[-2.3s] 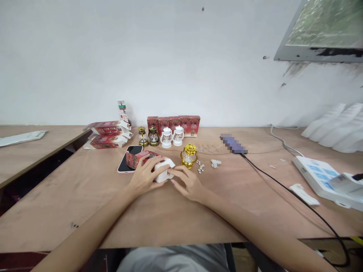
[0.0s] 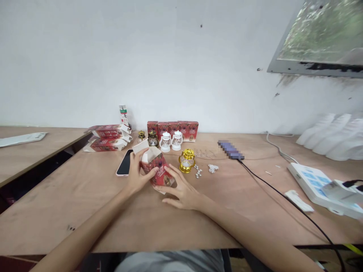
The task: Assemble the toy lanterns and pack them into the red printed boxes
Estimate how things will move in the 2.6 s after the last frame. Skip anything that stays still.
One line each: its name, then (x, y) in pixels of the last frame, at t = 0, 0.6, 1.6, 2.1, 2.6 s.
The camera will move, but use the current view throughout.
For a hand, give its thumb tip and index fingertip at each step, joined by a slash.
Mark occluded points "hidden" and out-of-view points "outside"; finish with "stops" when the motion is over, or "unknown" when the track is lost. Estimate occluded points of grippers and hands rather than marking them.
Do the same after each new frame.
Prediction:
red printed box with white flaps: (158, 169) (172, 180) (168, 177) (169, 176) (170, 174)
shiny gold toy lantern: (187, 161) (189, 159) (167, 154) (168, 163) (171, 164)
left hand: (156, 166)/(148, 150) (169, 184)/(159, 163) (168, 182)/(158, 160) (169, 183)/(156, 154) (168, 183)/(168, 161)
right hand: (164, 198)/(157, 187) (187, 161)/(191, 149) (167, 162)/(165, 141) (169, 167)/(167, 162) (174, 156)/(175, 140)

